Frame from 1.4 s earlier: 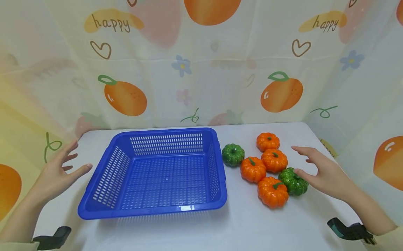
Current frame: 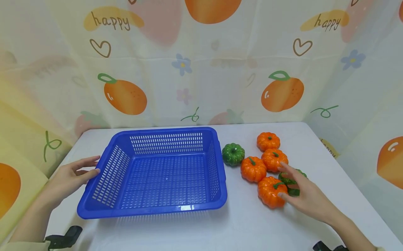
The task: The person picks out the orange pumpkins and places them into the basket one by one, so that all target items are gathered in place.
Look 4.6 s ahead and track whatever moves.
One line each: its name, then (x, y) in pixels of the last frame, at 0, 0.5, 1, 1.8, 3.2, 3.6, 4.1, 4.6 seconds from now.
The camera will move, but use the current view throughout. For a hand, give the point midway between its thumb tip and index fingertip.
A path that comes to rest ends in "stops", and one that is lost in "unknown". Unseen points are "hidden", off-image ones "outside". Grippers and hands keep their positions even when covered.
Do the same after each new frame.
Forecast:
orange toy pumpkin: (273, 192) (273, 192) (273, 192) (272, 192) (274, 178) (269, 170) (260, 164) (250, 157)
right hand: (275, 179) (272, 182) (267, 187) (265, 189) (268, 176) (263, 168) (255, 162) (244, 155)

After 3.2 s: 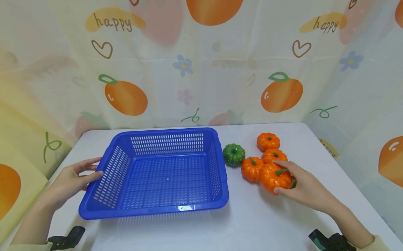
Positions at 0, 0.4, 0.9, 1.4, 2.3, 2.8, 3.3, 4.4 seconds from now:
orange toy pumpkin: (275, 178) (270, 170) (261, 163) (251, 157) (229, 149) (213, 146) (197, 145) (169, 150)
right hand: (269, 176) (264, 168) (256, 162) (245, 155) (223, 147) (206, 143) (190, 142) (163, 147)

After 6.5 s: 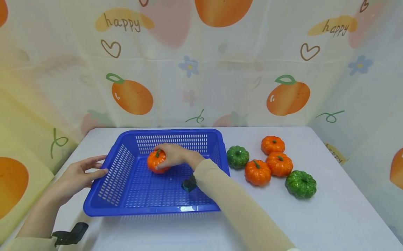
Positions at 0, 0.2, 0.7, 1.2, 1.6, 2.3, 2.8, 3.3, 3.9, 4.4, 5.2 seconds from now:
right hand: (152, 158) (151, 159) (147, 161) (145, 160) (145, 158) (145, 153) (143, 150) (149, 144) (167, 142) (192, 143) (227, 152)

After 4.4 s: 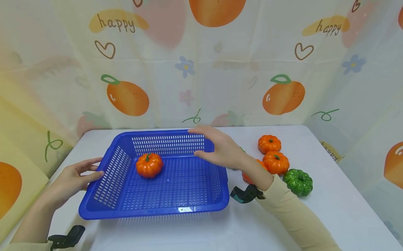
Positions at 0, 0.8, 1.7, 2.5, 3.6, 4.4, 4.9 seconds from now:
right hand: (188, 143) (223, 152) (245, 157) (248, 164) stops

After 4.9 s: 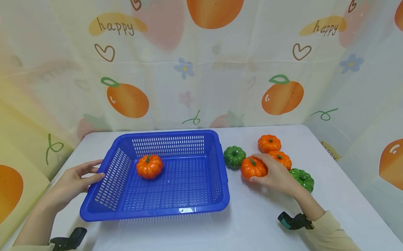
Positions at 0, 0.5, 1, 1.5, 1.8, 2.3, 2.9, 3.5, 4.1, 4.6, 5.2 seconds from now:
orange toy pumpkin: (254, 169) (253, 164) (253, 160) (252, 156) (251, 154) (246, 150) (234, 145) (223, 142) (210, 139) (200, 140) (188, 144)
right hand: (247, 167) (245, 163) (245, 159) (245, 155) (243, 154) (238, 150) (227, 144) (216, 140) (203, 138) (193, 138) (182, 142)

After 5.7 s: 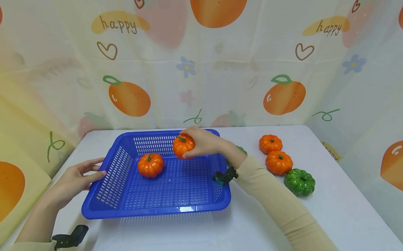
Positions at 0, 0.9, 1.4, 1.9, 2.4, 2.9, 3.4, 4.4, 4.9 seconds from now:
orange toy pumpkin: (184, 146) (182, 155) (183, 160) (183, 163) stops
right hand: (178, 145) (175, 153) (176, 158) (176, 161) (177, 161) (177, 160) (178, 151) (218, 137) (241, 138)

